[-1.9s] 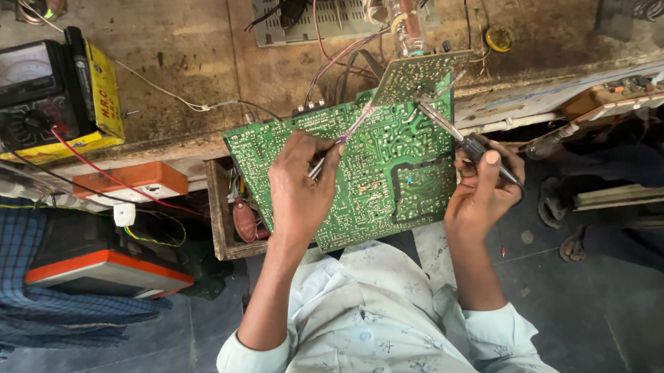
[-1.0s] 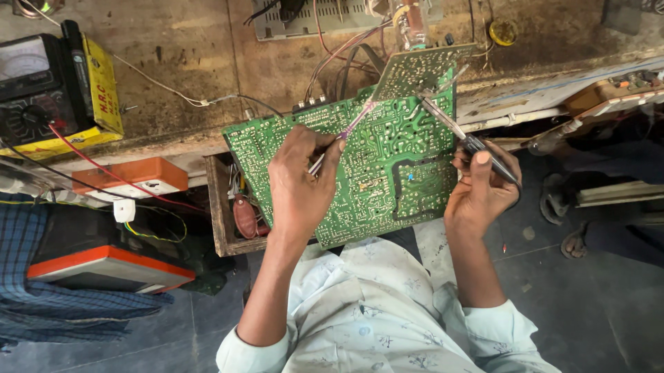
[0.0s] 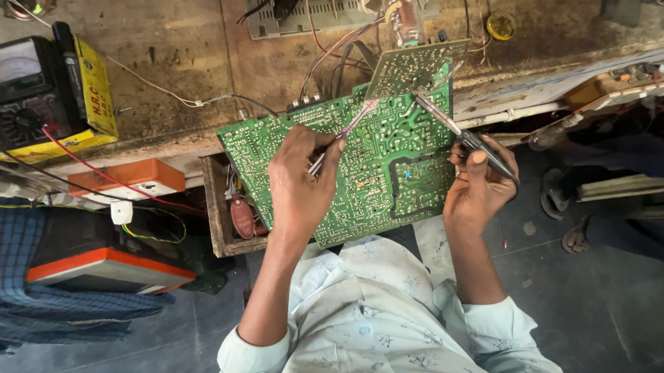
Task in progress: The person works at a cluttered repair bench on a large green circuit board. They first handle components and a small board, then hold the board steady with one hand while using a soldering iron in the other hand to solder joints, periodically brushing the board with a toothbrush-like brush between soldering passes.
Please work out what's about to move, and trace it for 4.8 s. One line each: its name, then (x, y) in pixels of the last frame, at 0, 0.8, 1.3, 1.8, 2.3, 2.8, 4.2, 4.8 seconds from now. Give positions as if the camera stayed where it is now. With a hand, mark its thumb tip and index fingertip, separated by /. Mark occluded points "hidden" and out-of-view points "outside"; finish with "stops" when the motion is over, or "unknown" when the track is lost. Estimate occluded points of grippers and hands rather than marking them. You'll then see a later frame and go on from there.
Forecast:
purple toothbrush: (342, 135) (349, 133) (362, 120) (366, 113) (361, 117) (332, 114) (362, 140) (351, 126)
left hand: (340, 143)/(329, 142) (345, 140)/(336, 139) (365, 125)/(357, 121) (366, 125)/(367, 120) (351, 136)/(357, 131) (328, 123)/(321, 124) (354, 149)/(344, 149) (345, 135)/(340, 134)

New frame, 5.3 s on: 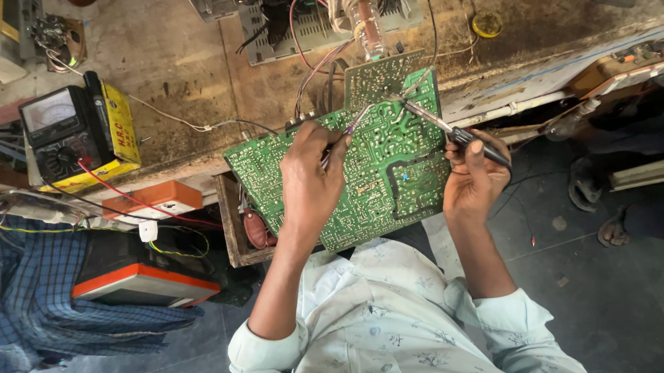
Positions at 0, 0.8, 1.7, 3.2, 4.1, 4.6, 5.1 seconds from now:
purple toothbrush: (348, 133) (351, 118) (327, 130) (339, 135) (347, 133) (352, 132) (356, 128)
left hand: (345, 138)/(339, 137) (348, 134)/(349, 133) (325, 140)/(318, 143) (340, 142)/(332, 139) (346, 142)/(341, 139) (350, 139)/(344, 137) (354, 135)/(348, 133)

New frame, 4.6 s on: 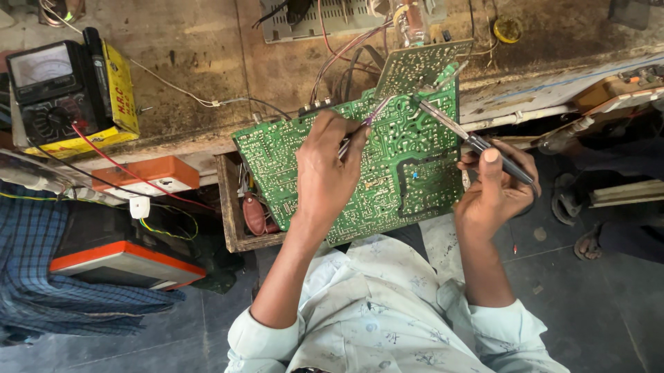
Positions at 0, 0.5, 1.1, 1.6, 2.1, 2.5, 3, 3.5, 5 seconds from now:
purple toothbrush: (366, 123) (371, 120) (394, 142) (339, 102) (335, 131) (338, 135) (340, 132) (345, 135) (373, 117)
black-handled soldering iron: (472, 140) (472, 139) (513, 133) (546, 125) (530, 116) (558, 62) (558, 59) (467, 152) (435, 153)
left hand: (364, 131)/(358, 128) (369, 127)/(363, 125) (373, 157)/(383, 144) (329, 135)/(335, 121) (333, 140)/(322, 146) (337, 142)/(327, 146) (337, 141)/(326, 144) (344, 142)/(333, 146) (369, 124)/(363, 122)
right hand: (492, 151)/(500, 145) (491, 150)/(498, 144) (529, 154)/(542, 144) (569, 143)/(570, 138) (546, 126)/(550, 125) (562, 66)/(578, 65) (562, 62)/(581, 63) (467, 170)/(492, 158) (428, 168)/(453, 163)

